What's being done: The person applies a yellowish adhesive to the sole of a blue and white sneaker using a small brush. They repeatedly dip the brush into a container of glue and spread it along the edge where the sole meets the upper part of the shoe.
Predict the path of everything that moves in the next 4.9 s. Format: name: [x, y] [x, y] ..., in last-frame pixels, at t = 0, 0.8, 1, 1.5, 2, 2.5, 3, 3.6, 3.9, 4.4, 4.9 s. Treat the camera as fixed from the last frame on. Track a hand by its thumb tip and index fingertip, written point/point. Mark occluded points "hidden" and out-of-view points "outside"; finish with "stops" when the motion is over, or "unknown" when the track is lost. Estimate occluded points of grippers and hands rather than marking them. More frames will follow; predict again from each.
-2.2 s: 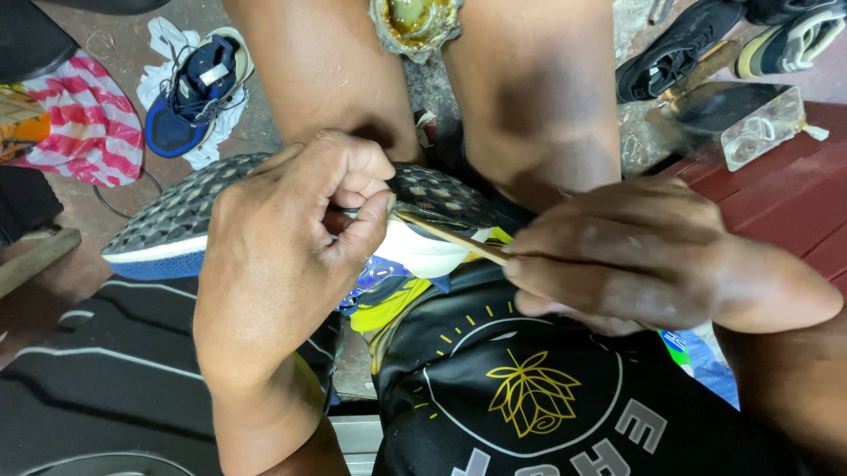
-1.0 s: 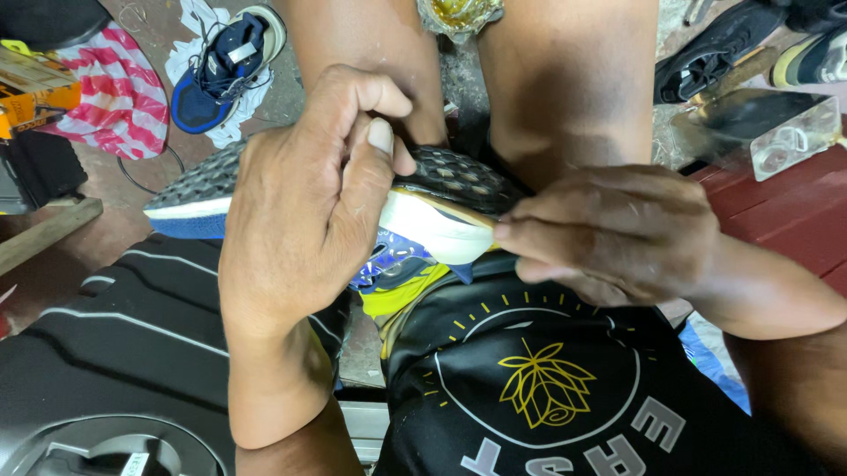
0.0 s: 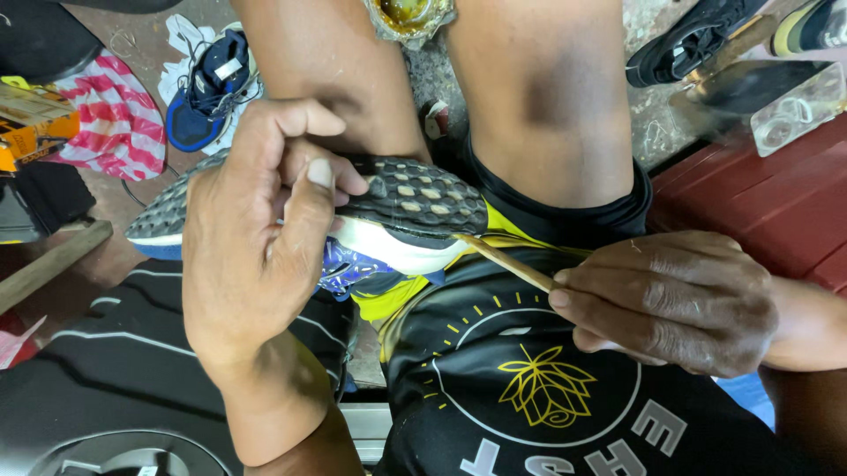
blue and white sneaker: [331, 222] [342, 214] [328, 228] [320, 231] [312, 237] [296, 245] [277, 241] [263, 239] [265, 232] [260, 238] [302, 210]
wooden glue applicator stick: [545, 284] [506, 185] [485, 188] [441, 149] [491, 149] [445, 273] [469, 236] [334, 154] [362, 143] [381, 163] [545, 207]
left hand: [318, 159]/[329, 117] [294, 156]/[304, 125] [271, 161]/[292, 135] [260, 180]/[289, 170] [248, 186]/[276, 167] [173, 217]/[170, 165] [84, 264]/[72, 181] [101, 231]/[33, 180] [106, 233]/[36, 178] [101, 226]/[42, 173] [92, 207]/[45, 150]
right hand: [564, 337]/[558, 294] [509, 262]/[518, 191] [493, 274]/[492, 193] [440, 243]/[452, 142] [495, 230]/[513, 153] [480, 309]/[465, 311] [520, 284]/[496, 262] [353, 219]/[340, 181] [380, 207]/[369, 172] [418, 217]/[398, 206] [564, 223]/[537, 166]

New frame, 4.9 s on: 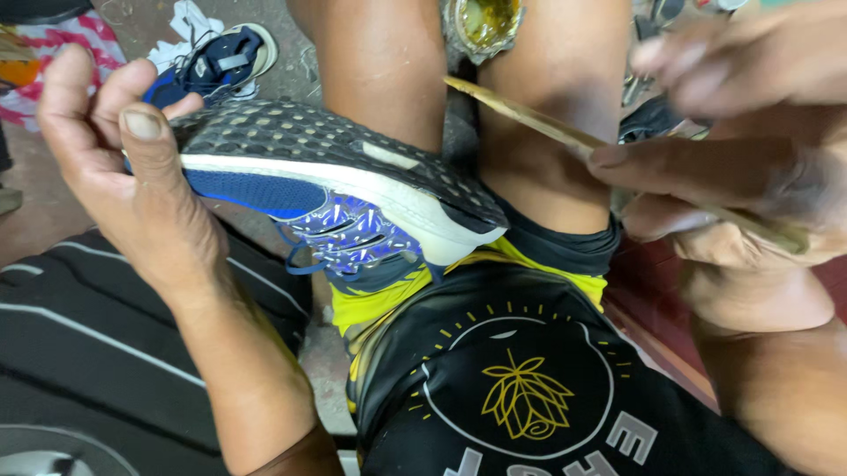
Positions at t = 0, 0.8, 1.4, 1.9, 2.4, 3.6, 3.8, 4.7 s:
blue and white sneaker: [331, 188] [319, 188] [325, 184] [318, 191] [327, 193] [328, 194] [338, 196] [292, 147]
wooden glue applicator stick: [622, 161] [487, 129] [505, 211] [487, 195] [474, 195] [522, 130] [542, 135] [542, 66]
left hand: [148, 122]/[87, 65] [189, 82]/[110, 24] [149, 99]/[93, 19] [92, 134]/[103, 80] [124, 149]/[101, 80] [109, 136]/[188, 114] [128, 131]/[212, 128] [200, 190]/[228, 171]
right hand: [643, 166]/[615, 135] [462, 190]/[442, 176] [511, 223]/[491, 198] [471, 276]/[451, 151] [463, 235]/[441, 158] [528, 147]/[462, 129] [498, 182]/[465, 146] [499, 92]/[460, 96]

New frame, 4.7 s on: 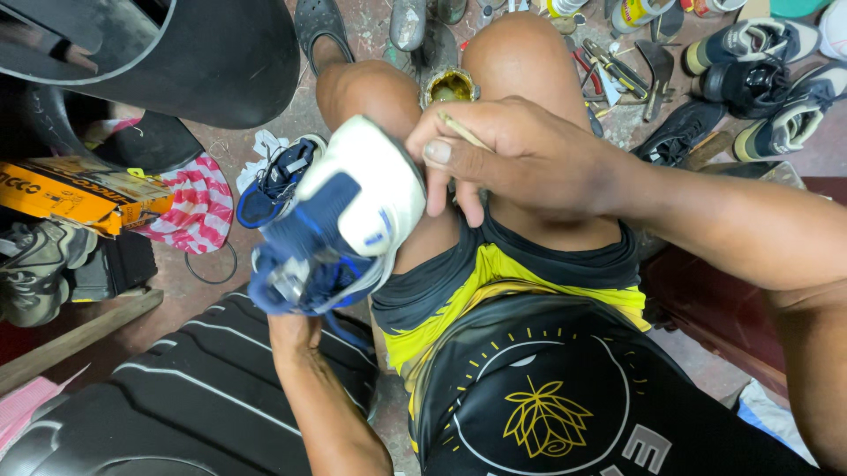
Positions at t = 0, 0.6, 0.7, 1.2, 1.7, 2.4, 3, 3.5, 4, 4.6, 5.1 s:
blue and white sneaker: [341, 218] [340, 182] [336, 173] [312, 159] [334, 145] [306, 118] [301, 125] [280, 148] [357, 157] [372, 201] [382, 190]
wooden glue applicator stick: [466, 134] [470, 74] [468, 68] [461, 61] [443, 142] [448, 132] [438, 135] [432, 171] [452, 171] [435, 205] [501, 143]
left hand: [278, 264]/[298, 245] [272, 266]/[322, 250] [273, 263]/[326, 254] [278, 255]/[322, 239] [275, 233]/[343, 210] [273, 209]/[363, 201] [287, 215]/[358, 195] [355, 225]/[402, 211] [436, 213]/[474, 188] [389, 244]/[371, 213] [416, 212]/[396, 195]
right hand: [432, 161]/[416, 167] [425, 161]/[406, 97] [421, 155]/[401, 92] [403, 134]/[374, 69] [388, 203]/[387, 119] [401, 197]/[379, 92] [399, 202]/[365, 106] [412, 202]/[407, 183] [444, 212]/[436, 200] [436, 229]/[432, 212] [470, 160]/[450, 173]

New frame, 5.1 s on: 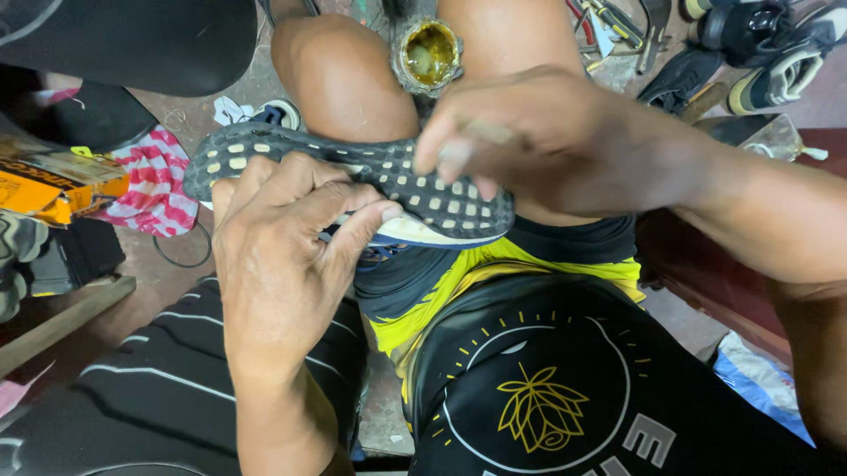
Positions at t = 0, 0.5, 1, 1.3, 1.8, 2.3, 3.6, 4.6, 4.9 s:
blue and white sneaker: [355, 192] [368, 178] [361, 181] [353, 189] [349, 193] [342, 191] [366, 175] [358, 188] [361, 183]
wooden glue applicator stick: [487, 132] [582, 29] [448, 37] [547, 28] [728, 172] [509, 225] [581, 105] [642, 189] [509, 222]
left hand: [395, 214]/[371, 196] [397, 202]/[375, 182] [396, 200]/[376, 182] [396, 188]/[375, 175] [397, 183]/[374, 170] [401, 176]/[374, 166] [395, 190]/[370, 172] [405, 174]/[377, 162] [403, 173]/[375, 160]
right hand: [451, 156]/[431, 168] [559, 31]/[553, 31] [434, 38]/[454, 38] outside [705, 182]/[700, 164] [522, 228]/[508, 217] [591, 124]/[605, 99] [679, 186]/[658, 190] [541, 240]/[530, 221]

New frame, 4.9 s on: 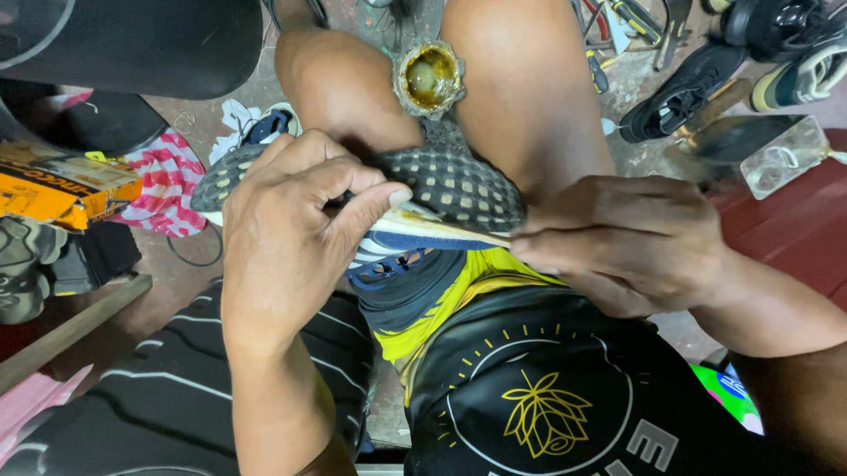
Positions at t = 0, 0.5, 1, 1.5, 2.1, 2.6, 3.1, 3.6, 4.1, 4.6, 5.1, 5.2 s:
blue and white sneaker: [364, 205] [352, 205] [359, 199] [360, 195] [363, 184] [364, 192] [361, 197] [350, 199] [347, 201] [360, 191] [366, 185] [367, 184]
wooden glue applicator stick: [510, 243] [472, 233] [535, 254] [602, 165] [447, 62] [527, 44] [542, 223] [494, 217] [468, 217] [528, 248] [513, 241] [520, 244]
left hand: [405, 196]/[377, 182] [408, 189]/[383, 178] [409, 191]/[378, 178] [405, 204]/[377, 189] [399, 211]/[375, 186] [401, 207]/[372, 186] [405, 179]/[377, 174] [407, 175]/[376, 173] [407, 174]/[375, 174] [414, 178]/[380, 169] [418, 178]/[387, 167] [419, 176]/[388, 165]
right hand: [542, 262]/[531, 245] [503, 250]/[495, 237] [564, 278]/[552, 264] [614, 189]/[624, 176] [456, 82]/[456, 66] [555, 27]/[546, 39] [570, 226]/[575, 215] [520, 228]/[518, 218] [497, 230]/[488, 214] [563, 263]/[543, 250] [536, 264]/[523, 252] [540, 265]/[529, 254]

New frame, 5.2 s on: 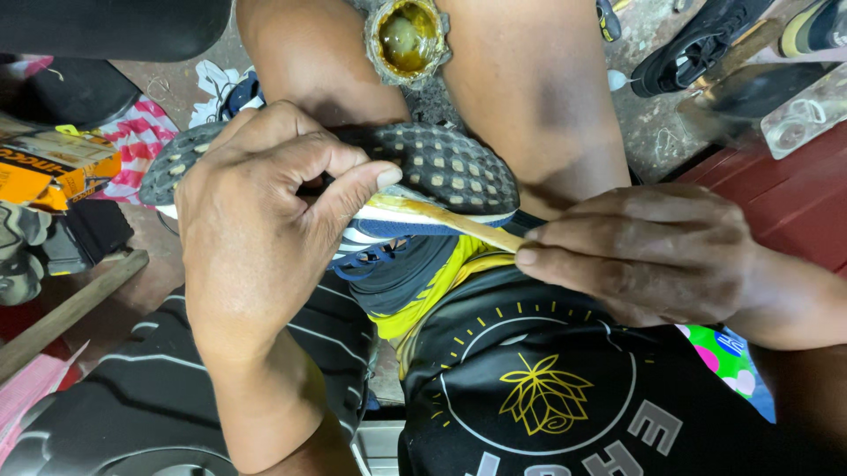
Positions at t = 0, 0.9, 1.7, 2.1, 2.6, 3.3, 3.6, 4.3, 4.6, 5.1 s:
blue and white sneaker: [333, 185] [326, 168] [317, 191] [319, 197] [321, 196] [326, 187] [326, 184] [328, 185] [319, 186] [314, 190]
wooden glue applicator stick: [516, 243] [395, 20] [581, 13] [708, 196] [544, 243] [566, 231] [538, 232] [632, 225] [574, 244] [559, 255]
left hand: [395, 172]/[357, 160] [395, 191]/[362, 171] [382, 191]/[350, 175] [383, 175]/[350, 165] [380, 161]/[343, 156] [386, 166]/[346, 153] [385, 163]/[347, 152] [385, 159]/[348, 152] [387, 158]/[348, 150] [380, 160]/[343, 155]
right hand: [540, 266]/[526, 257] [452, 66]/[441, 43] outside [805, 149]/[761, 184] [591, 283]/[578, 252] [600, 248]/[596, 234] [571, 248]/[563, 241] [660, 238]/[647, 222] [611, 256]/[623, 232] [573, 269]/[574, 244]

